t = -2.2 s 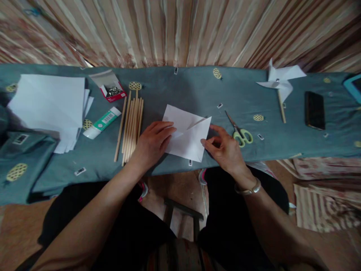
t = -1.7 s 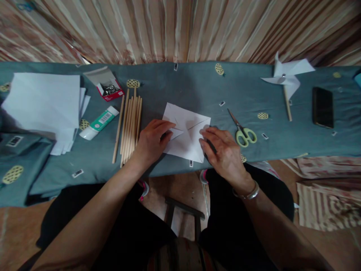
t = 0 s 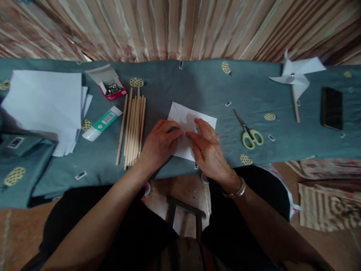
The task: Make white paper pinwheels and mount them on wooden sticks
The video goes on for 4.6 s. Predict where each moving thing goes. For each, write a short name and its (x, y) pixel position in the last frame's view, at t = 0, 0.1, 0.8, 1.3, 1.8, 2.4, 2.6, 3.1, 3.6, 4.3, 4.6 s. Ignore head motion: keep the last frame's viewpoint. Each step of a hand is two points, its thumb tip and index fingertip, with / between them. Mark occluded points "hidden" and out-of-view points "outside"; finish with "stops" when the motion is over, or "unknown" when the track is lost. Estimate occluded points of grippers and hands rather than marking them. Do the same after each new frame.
left hand: (177, 135)/(184, 136) (177, 135)/(184, 136) (184, 138)/(187, 139) (183, 139)/(188, 136) (178, 137)/(185, 130) (181, 141)/(181, 128) (173, 143)/(171, 128) (180, 159)/(183, 145) (188, 162)/(190, 162) (191, 159)/(189, 160) (190, 157)/(188, 158)
right hand: (196, 144)/(184, 134) (196, 142)/(184, 134) (198, 137)/(185, 134) (212, 137)/(199, 128) (209, 139)/(198, 131) (199, 138)/(189, 130) (196, 136)/(186, 128) (203, 130)/(192, 120) (205, 136)/(193, 127) (212, 141)/(200, 133) (202, 151)/(197, 146)

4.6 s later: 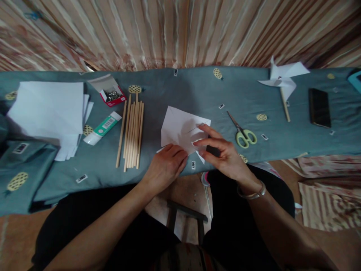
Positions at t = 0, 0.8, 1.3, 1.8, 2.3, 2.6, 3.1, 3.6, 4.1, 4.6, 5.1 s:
left hand: (187, 157)/(186, 159) (182, 159)/(186, 152) (181, 157)/(185, 151) (181, 156)/(186, 151) (182, 157)/(186, 152) (183, 158)/(187, 153) (183, 159)/(187, 154) (183, 159)/(186, 154) (183, 157)/(185, 156) (183, 155)/(184, 156) (171, 145)/(174, 143)
right hand: (199, 151)/(193, 147) (188, 141)/(187, 143) (186, 140)/(186, 141) (185, 139)/(186, 140) (184, 139)/(187, 141) (185, 140)/(185, 141) (186, 141)/(185, 141) (187, 144)/(178, 138) (186, 144)/(178, 141) (203, 128)/(196, 115) (206, 130)/(204, 124)

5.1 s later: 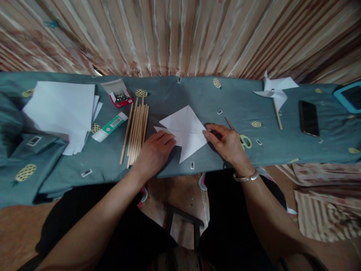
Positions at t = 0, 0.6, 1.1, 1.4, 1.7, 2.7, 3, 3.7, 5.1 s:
white paper square with diagonal cuts (pinwheel sheet): (184, 132) (186, 132) (190, 137) stops
left hand: (173, 145)/(176, 144) (192, 153)/(190, 151) (186, 158)/(185, 159) (186, 162)/(186, 162) (189, 165)/(193, 159) (188, 165)/(193, 159) (188, 165)/(193, 159) (188, 164)/(193, 159) (191, 160)/(192, 155)
right hand: (206, 133)/(204, 128) (211, 138)/(205, 136) (212, 156)/(203, 146) (208, 156)/(204, 154) (201, 148)/(199, 148) (193, 143)/(191, 145) (193, 143)/(191, 145) (193, 143)/(190, 144) (197, 149)/(186, 143)

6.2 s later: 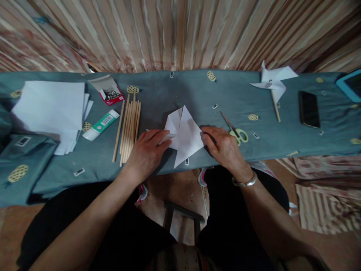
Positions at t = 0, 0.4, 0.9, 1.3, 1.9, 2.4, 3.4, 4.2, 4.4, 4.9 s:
white paper square with diagonal cuts (pinwheel sheet): (182, 134) (180, 135) (179, 135) (188, 140) (191, 144) (190, 143) (190, 142) (186, 140) stops
left hand: (164, 145)/(171, 143) (162, 143)/(175, 136) (184, 154)/(183, 155) (187, 160)/(189, 161) (190, 167)/(188, 162) (195, 161)/(197, 163) (191, 165)/(189, 158) (185, 161)/(189, 155) (185, 160)/(189, 156) (185, 161)/(188, 159)
right hand: (204, 135)/(199, 130) (208, 142)/(202, 141) (211, 139)/(203, 137) (212, 151)/(203, 144) (202, 160)/(198, 162) (198, 160)/(197, 160) (195, 147)/(192, 149) (190, 143)/(186, 144) stops

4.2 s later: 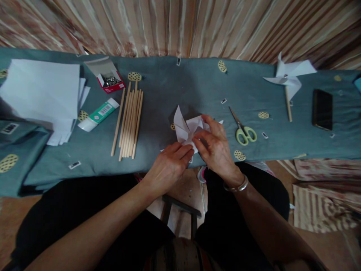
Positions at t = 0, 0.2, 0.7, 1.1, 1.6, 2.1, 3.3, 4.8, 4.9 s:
left hand: (189, 158)/(193, 152) (189, 157)/(193, 153) (189, 158)/(192, 156) (190, 160)/(192, 156) (190, 159)/(192, 156) (189, 158)/(189, 158) (187, 158)/(188, 158) (184, 144)/(188, 143) (184, 144)/(188, 144)
right hand: (195, 139)/(191, 140) (195, 139)/(193, 139) (194, 140)/(193, 137) (194, 140)/(192, 140) (194, 141)/(189, 138) (193, 145)/(184, 130) (217, 130)/(217, 113) (229, 141)/(222, 137) (232, 141)/(224, 135)

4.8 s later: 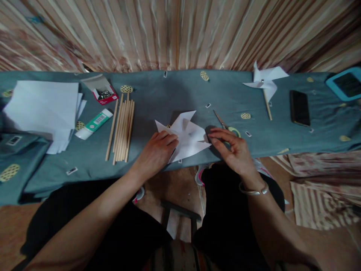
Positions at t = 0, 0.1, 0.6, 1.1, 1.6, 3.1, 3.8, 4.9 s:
left hand: (173, 146)/(177, 146) (173, 147)/(178, 146) (174, 147)/(177, 147) (175, 147)/(177, 148) (176, 147)/(177, 147) (167, 139)/(172, 135) (166, 145)/(172, 140) (179, 148)/(184, 143)
right hand: (212, 141)/(207, 138) (215, 141)/(208, 136) (201, 143)/(199, 141) (198, 138)/(192, 137) (187, 136)/(184, 137) (185, 135)/(191, 113) (185, 135)/(187, 116) (184, 137)/(184, 110)

